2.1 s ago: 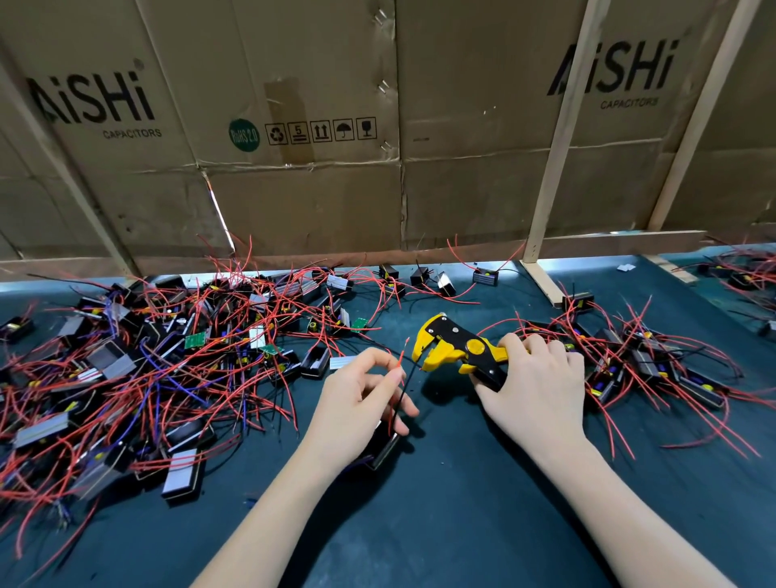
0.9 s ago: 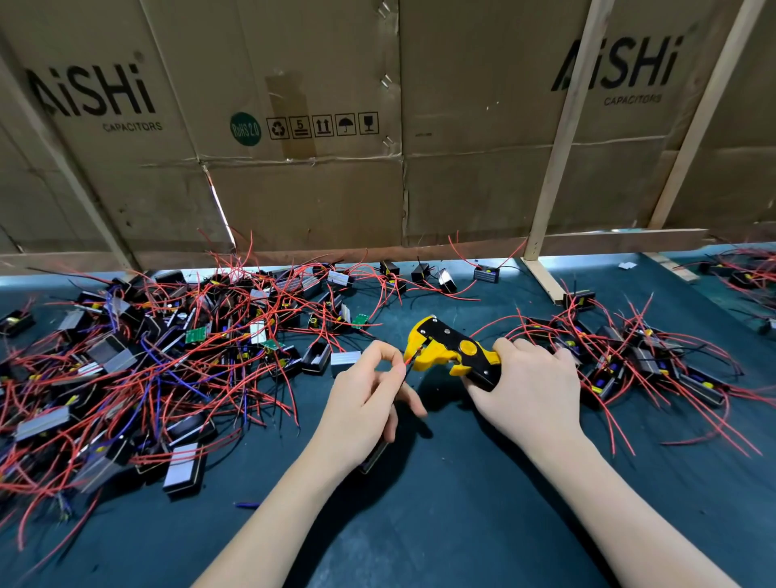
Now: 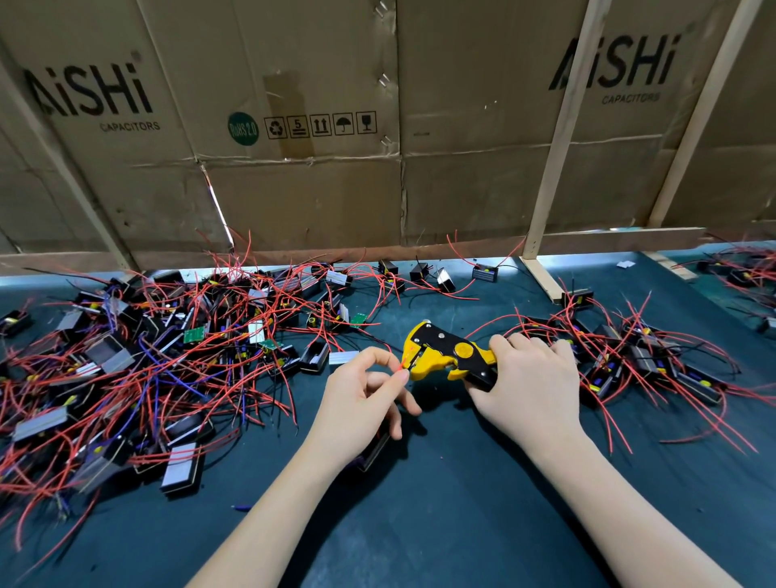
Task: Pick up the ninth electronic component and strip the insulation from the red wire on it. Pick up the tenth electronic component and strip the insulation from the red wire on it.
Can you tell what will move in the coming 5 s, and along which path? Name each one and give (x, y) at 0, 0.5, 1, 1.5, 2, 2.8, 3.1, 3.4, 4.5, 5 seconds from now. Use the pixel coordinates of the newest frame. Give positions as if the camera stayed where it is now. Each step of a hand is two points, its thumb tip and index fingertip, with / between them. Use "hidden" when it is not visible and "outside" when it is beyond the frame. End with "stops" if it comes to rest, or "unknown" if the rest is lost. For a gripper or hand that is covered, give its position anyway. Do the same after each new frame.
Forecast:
yellow and black wire stripper: (461, 354) (459, 360) (458, 357) (458, 358) (459, 360) (462, 354) (483, 340) (498, 333) (460, 352) (460, 353)
right hand: (472, 388)/(502, 373) (467, 389)/(499, 388) (464, 386)/(500, 363) (465, 391)/(498, 383) (458, 386)/(493, 382) (461, 375)/(501, 382) (476, 359)/(516, 364) (494, 360)/(536, 354) (463, 378)/(496, 368) (468, 381)/(498, 372)

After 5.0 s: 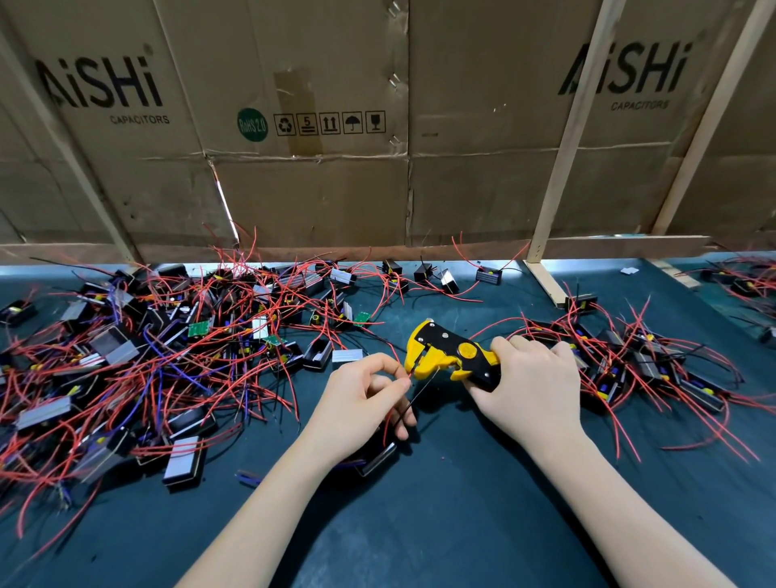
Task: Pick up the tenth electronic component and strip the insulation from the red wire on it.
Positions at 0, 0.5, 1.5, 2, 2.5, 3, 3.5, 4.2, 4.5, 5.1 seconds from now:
yellow and black wire stripper: (463, 354) (462, 358) (495, 339) (510, 329) (518, 321) (523, 350) (528, 326) (510, 328) (516, 324) (519, 324)
left hand: (402, 382)/(401, 390) (403, 382)/(400, 391) (408, 395)/(401, 408) (413, 431)/(390, 424) (354, 337)/(344, 303) (255, 327)/(250, 306) (261, 351)/(277, 347) (214, 352)/(197, 330) (216, 343)/(211, 331) (387, 421)/(394, 419)
right hand: (470, 382)/(501, 374) (469, 390)/(500, 384) (481, 350)/(525, 371) (495, 344)/(526, 355) (495, 342)/(531, 356) (526, 377)/(560, 355) (500, 322)/(493, 352) (482, 342)/(479, 363) (488, 338)/(484, 359) (490, 339)/(483, 358)

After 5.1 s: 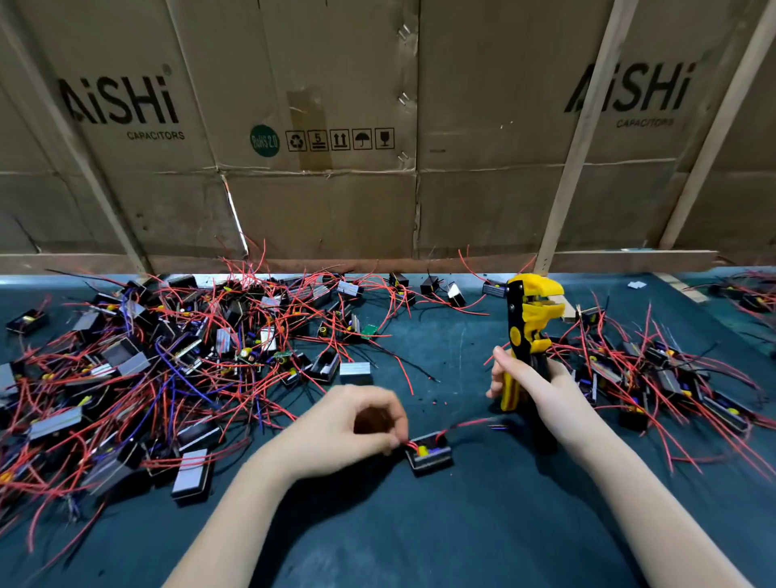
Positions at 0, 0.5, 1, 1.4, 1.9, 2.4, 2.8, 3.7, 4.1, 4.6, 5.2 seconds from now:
yellow and black wire stripper: (527, 339) (526, 341) (509, 346) (514, 344) (497, 357) (495, 358) (476, 368) (473, 375) (475, 372) (495, 360) (472, 372)
black component with yellow spot and red wires: (428, 452) (423, 438) (425, 420) (397, 452) (396, 450) (399, 458) (395, 466) (392, 468) (390, 467) (391, 458) (394, 456)
left hand: (395, 436)/(403, 434) (431, 439)/(423, 423) (447, 419)/(449, 383) (425, 392)/(432, 393) (422, 389)/(440, 383) (423, 391)/(430, 399) (421, 395)/(422, 406) (419, 394)/(415, 410) (433, 403)/(423, 415) (420, 413)/(415, 421) (410, 402)/(410, 410)
right hand: (499, 354)/(492, 373) (490, 360)/(490, 370) (477, 365)/(502, 385) (496, 363)/(527, 375) (488, 376)/(526, 380) (493, 383)/(535, 378) (486, 403)/(523, 379) (477, 406)/(518, 402) (478, 402)/(520, 387) (490, 384)/(536, 374) (477, 401)/(517, 382)

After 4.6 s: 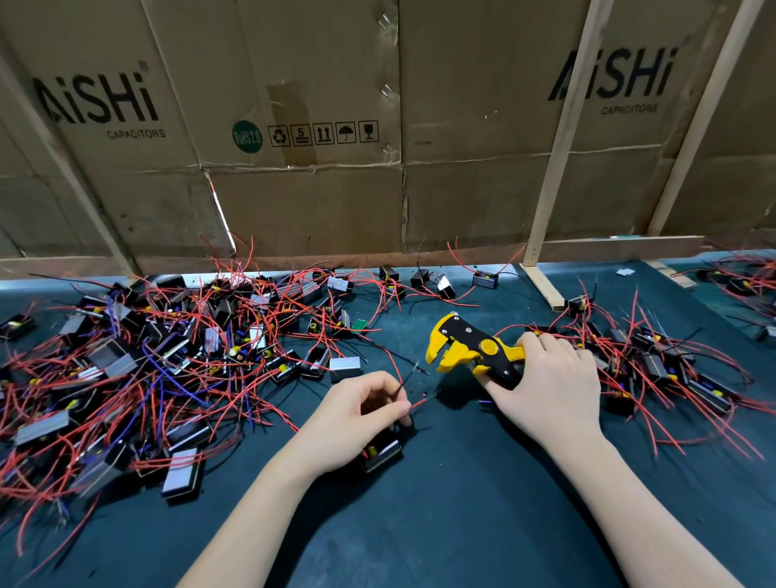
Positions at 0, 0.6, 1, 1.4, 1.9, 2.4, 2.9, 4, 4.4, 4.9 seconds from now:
yellow and black wire stripper: (484, 350) (462, 363) (457, 367) (458, 369) (459, 369) (515, 329) (483, 360) (524, 326) (527, 325) (485, 340)
black component with yellow spot and red wires: (381, 451) (384, 448) (384, 450) (385, 450) (383, 452) (425, 424) hidden hidden hidden hidden
black component with grey side and red wires: (281, 369) (281, 369) (281, 369) (281, 369) (281, 369) (281, 369) hidden (291, 349) (395, 417) (396, 419)
left hand: (409, 406)/(404, 414) (400, 395)/(400, 403) (400, 396)/(401, 403) (400, 397)/(402, 403) (405, 398)/(401, 403) (419, 419)/(414, 391) (275, 337)/(279, 312) (300, 356)/(284, 334) (390, 428)/(390, 404) (402, 376)/(425, 377)
right hand: (479, 374)/(525, 363) (467, 392)/(505, 372) (466, 396)/(502, 385) (465, 401)/(502, 389) (463, 396)/(504, 376) (498, 345)/(540, 354) (478, 382)/(517, 367) (495, 334)/(489, 362) (493, 334)/(488, 361) (455, 369)/(489, 380)

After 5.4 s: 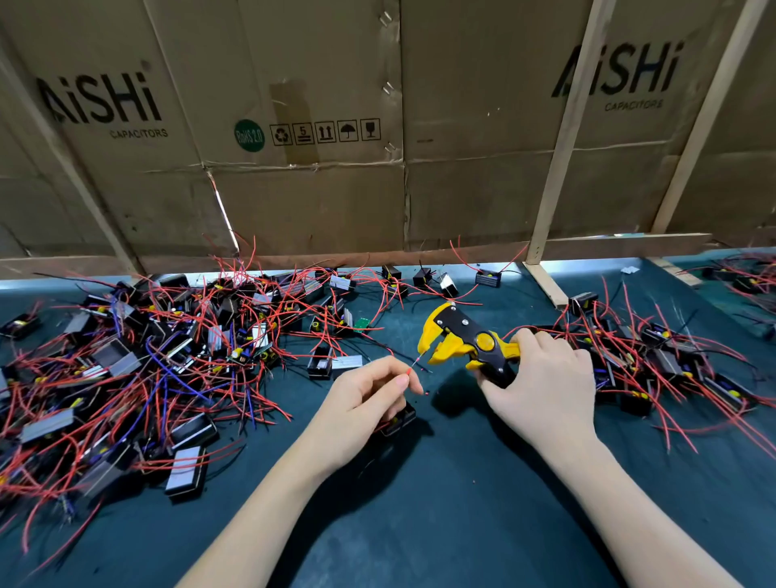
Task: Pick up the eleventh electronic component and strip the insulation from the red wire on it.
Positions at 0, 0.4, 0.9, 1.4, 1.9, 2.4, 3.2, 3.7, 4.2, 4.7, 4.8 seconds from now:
yellow and black wire stripper: (480, 346) (465, 353) (464, 357) (463, 357) (492, 347) (493, 345) (492, 348) (481, 352) (469, 355) stops
left hand: (405, 377)/(422, 393) (401, 373)/(413, 398) (405, 379)/(413, 405) (406, 379)/(411, 408) (367, 398)/(385, 358) (387, 369)/(374, 356) (410, 442)/(424, 426) (421, 391)/(406, 421) (416, 388)/(398, 420) stops
right hand: (479, 373)/(519, 362) (466, 385)/(505, 367) (465, 385)/(505, 380) (465, 388)/(507, 393) (480, 367)/(528, 367) (480, 366)/(527, 367) (480, 366)/(526, 367) (472, 376)/(514, 363) (469, 383)/(509, 373) (465, 387)/(511, 388) (460, 383)/(512, 390)

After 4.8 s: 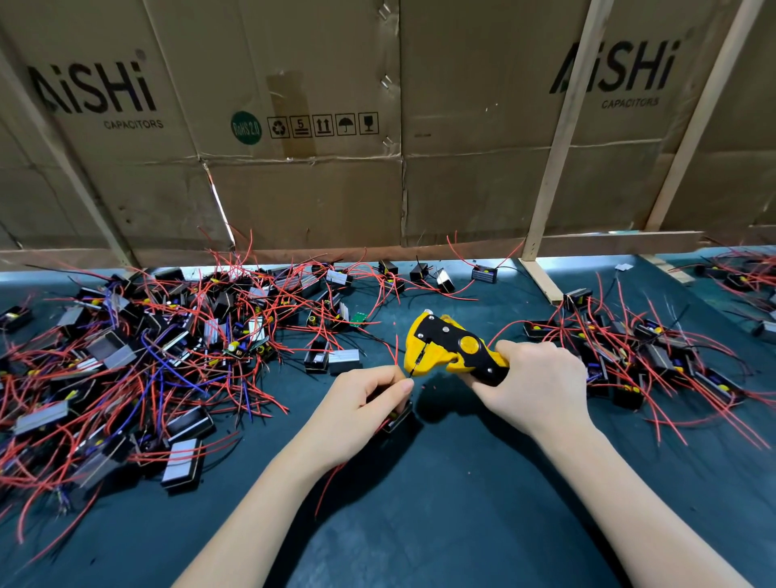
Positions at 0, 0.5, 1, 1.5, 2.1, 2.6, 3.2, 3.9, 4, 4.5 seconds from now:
yellow and black wire stripper: (464, 349) (488, 335) (508, 325) (494, 330) (521, 325) (518, 319) (512, 324) stops
black component with grey side and red wires: (395, 416) (394, 418) (392, 411) (482, 350) stops
grey-faced black component with wires: (119, 359) (119, 359) (119, 359) (119, 359) (119, 359) (112, 356) (104, 353) (135, 321) (138, 292) hidden
left hand: (411, 383)/(393, 413) (411, 389)/(392, 417) (402, 436)/(384, 390) (341, 345)/(355, 328) (241, 340)/(216, 325) (155, 354)/(113, 348) (131, 363)/(113, 357) (138, 326)/(105, 316) (142, 311)/(111, 291) (283, 342)/(302, 311)
right hand: (456, 377)/(507, 383) (476, 353)/(521, 365) (490, 344)/(528, 351) (478, 357)/(519, 360) (511, 352)/(548, 344) (501, 343)/(533, 342) (494, 346)/(530, 349) stops

